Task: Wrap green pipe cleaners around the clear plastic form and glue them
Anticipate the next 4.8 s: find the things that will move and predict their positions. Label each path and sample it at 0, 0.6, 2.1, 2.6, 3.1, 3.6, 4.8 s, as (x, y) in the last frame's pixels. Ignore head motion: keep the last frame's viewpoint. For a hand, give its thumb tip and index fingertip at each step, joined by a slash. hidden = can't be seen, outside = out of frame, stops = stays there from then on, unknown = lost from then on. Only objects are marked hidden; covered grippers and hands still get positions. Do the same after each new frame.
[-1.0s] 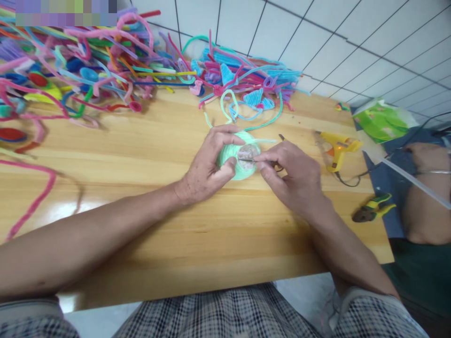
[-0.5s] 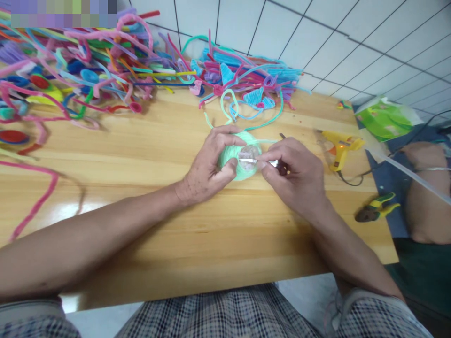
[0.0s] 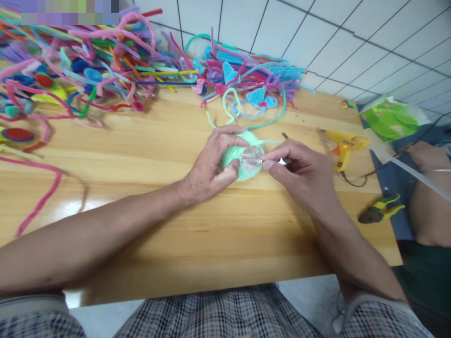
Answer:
small thin metal tool: (261, 161) (260, 161) (264, 158) (270, 157) (259, 162) (259, 162) (301, 155)
right hand: (261, 162)/(262, 165) (258, 160)/(258, 165) (258, 160)/(260, 161) (262, 158)/(265, 160) (263, 163)/(258, 166) (263, 162)/(257, 166) (298, 156)/(298, 158)

